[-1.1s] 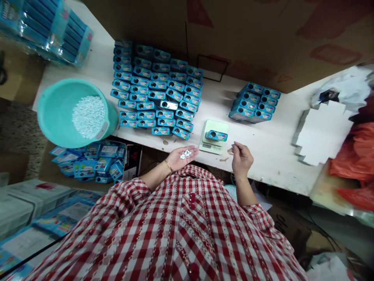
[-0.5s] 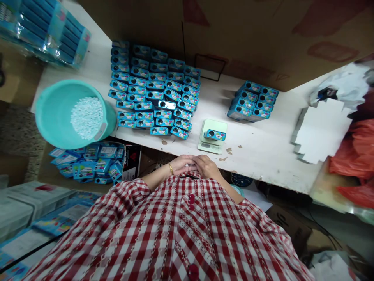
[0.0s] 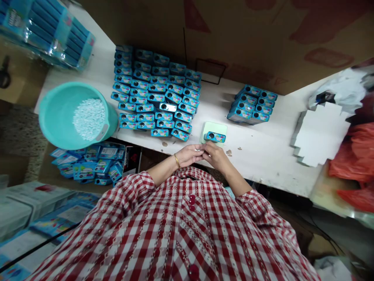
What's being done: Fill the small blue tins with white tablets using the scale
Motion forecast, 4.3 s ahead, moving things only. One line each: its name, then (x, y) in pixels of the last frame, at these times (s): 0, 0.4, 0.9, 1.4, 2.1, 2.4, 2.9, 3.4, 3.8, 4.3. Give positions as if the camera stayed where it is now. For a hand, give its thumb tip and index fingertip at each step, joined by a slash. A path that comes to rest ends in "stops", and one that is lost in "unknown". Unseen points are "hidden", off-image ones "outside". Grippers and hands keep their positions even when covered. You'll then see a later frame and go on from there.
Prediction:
small blue tin: (215, 137) (215, 137) (215, 137) (215, 137) (215, 137) (215, 137) (215, 137) (215, 137) (215, 133) (210, 86)
handful of white tablets: (197, 150) (201, 139) (191, 145) (181, 151) hidden hidden hidden hidden hidden hidden
left hand: (205, 153)/(208, 149) (209, 141)/(211, 136) (186, 142)/(188, 140) (186, 146)/(187, 143) (214, 137)/(218, 133) (197, 130)/(197, 129) (196, 137)/(193, 136) (203, 132)/(202, 130) (171, 126)/(171, 128) (161, 130)/(163, 132)
right hand: (203, 153)/(199, 152) (212, 138)/(209, 138) (235, 136)/(231, 134) (221, 143)/(226, 131) (228, 146)/(225, 142) (238, 146)/(236, 142) (225, 142)/(228, 132) (231, 145)/(234, 135) (218, 135)/(218, 128) (216, 95)/(216, 85)

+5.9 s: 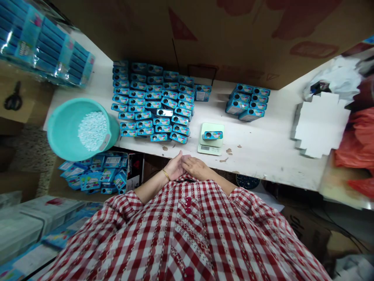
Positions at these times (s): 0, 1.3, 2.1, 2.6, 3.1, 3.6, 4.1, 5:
handful of white tablets: hidden hidden hidden (78, 128) (130, 130) (201, 146) (189, 141) (182, 154)
left hand: (183, 150)/(191, 155) (97, 124)/(95, 121) (109, 120)/(105, 120) (70, 130)/(80, 129) (130, 119)/(126, 125) (202, 131)/(203, 140) (188, 125)/(189, 136) (184, 139)/(183, 147)
right hand: (185, 167)/(183, 167) (233, 134)/(234, 131) (226, 164)/(227, 163) (220, 159)/(219, 157) (204, 146)/(203, 146) (211, 137)/(203, 140) (206, 154)/(206, 153) (207, 137)/(203, 138)

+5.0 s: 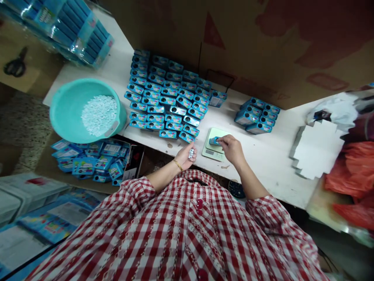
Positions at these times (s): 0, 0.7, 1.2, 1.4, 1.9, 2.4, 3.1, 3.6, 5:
small blue tin: (216, 141) (216, 141) (216, 141) (216, 141) (219, 110) (217, 106) stops
small blue tin: (248, 118) (248, 118) (248, 118) (248, 118) (248, 118) (248, 118) (246, 117) (225, 140) (226, 143)
handful of white tablets: (192, 155) (192, 159) (193, 162) (193, 163) (181, 157) (183, 154) (184, 160) (187, 158) (195, 166)
left hand: (196, 141)/(194, 148) (194, 159)/(196, 160) (197, 157)/(198, 159) (198, 156)/(198, 157) (183, 149)/(184, 152) (185, 147)/(185, 149) (187, 152)/(187, 155) (190, 151)/(191, 155) (199, 163)/(202, 160)
right hand: (219, 142)/(214, 142) (191, 168)/(187, 167) (191, 167)/(188, 165) (199, 161)/(195, 157) (221, 113)/(221, 105) (256, 123)/(255, 121) (248, 121)/(242, 120) (223, 143)/(218, 142) (199, 165)/(195, 159)

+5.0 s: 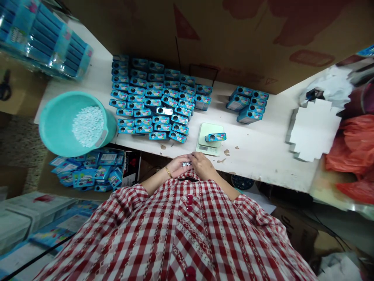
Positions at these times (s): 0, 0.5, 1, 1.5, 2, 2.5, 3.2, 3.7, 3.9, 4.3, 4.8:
handful of white tablets: (186, 164) (187, 164) (192, 157) (187, 157) (186, 157) (188, 157) (191, 160) (193, 149) (190, 152) (185, 163) (186, 163)
left hand: (191, 161)/(193, 157) (191, 165)/(198, 156) (194, 154)/(201, 151) (189, 154)/(195, 150) (187, 152)/(193, 151) (190, 152)/(196, 150) (194, 153)/(197, 154) (196, 144)/(201, 144) (192, 148)/(197, 146) (190, 155)/(191, 156) (191, 156)/(197, 156)
right hand: (191, 163)/(186, 157) (193, 162)/(189, 160) (208, 146)/(205, 145) (220, 136)/(218, 134) (221, 141)/(219, 138) (214, 143)/(210, 140) (196, 157)/(194, 156) (213, 138)/(211, 135) (218, 140)/(213, 137) (189, 164)/(184, 161) (207, 145)/(204, 144)

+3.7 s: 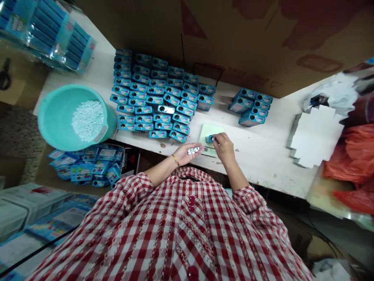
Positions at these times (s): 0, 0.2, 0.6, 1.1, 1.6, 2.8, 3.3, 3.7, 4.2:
small blue tin: (215, 139) (215, 139) (215, 139) (215, 139) (215, 139) (215, 139) (217, 139) (204, 143) (208, 143)
handful of white tablets: (193, 150) (190, 153) (185, 163) (186, 163) (185, 162) (184, 159) (185, 156) (192, 144) (193, 144)
left hand: (196, 145)/(201, 145) (192, 149)/(198, 147) (189, 156)/(191, 157) (191, 157)/(197, 157) (190, 156)/(196, 156) (187, 155)/(191, 152) (187, 150)/(191, 150) (192, 135)/(196, 136) (194, 137)/(198, 138)
right hand: (214, 139)/(212, 137) (219, 142)/(214, 139) (188, 165)/(184, 162) (207, 147)/(204, 146) (221, 139)/(219, 135) (228, 145)/(231, 136) (218, 142)/(220, 133) (210, 147)/(208, 138) (214, 148)/(212, 139)

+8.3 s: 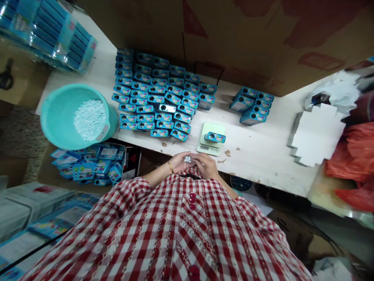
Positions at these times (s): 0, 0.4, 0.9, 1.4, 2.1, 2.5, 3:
small blue tin: (215, 138) (215, 138) (216, 139) (206, 142) (205, 145) (215, 137) (214, 135)
handful of white tablets: (188, 159) (188, 158) (186, 158) (191, 145) (194, 145) (191, 142) hidden
left hand: (191, 153)/(195, 154) (191, 151)/(193, 155) (191, 152)/(193, 152) (193, 135)/(198, 138) (195, 136)/(198, 138) (191, 135)/(197, 137) (198, 158)/(201, 155)
right hand: (196, 160)/(191, 159) (209, 153)/(209, 145) (217, 142)/(220, 135) (213, 149)/(212, 140) (213, 151)/(210, 142) (216, 142)/(219, 135) (198, 160)/(195, 156)

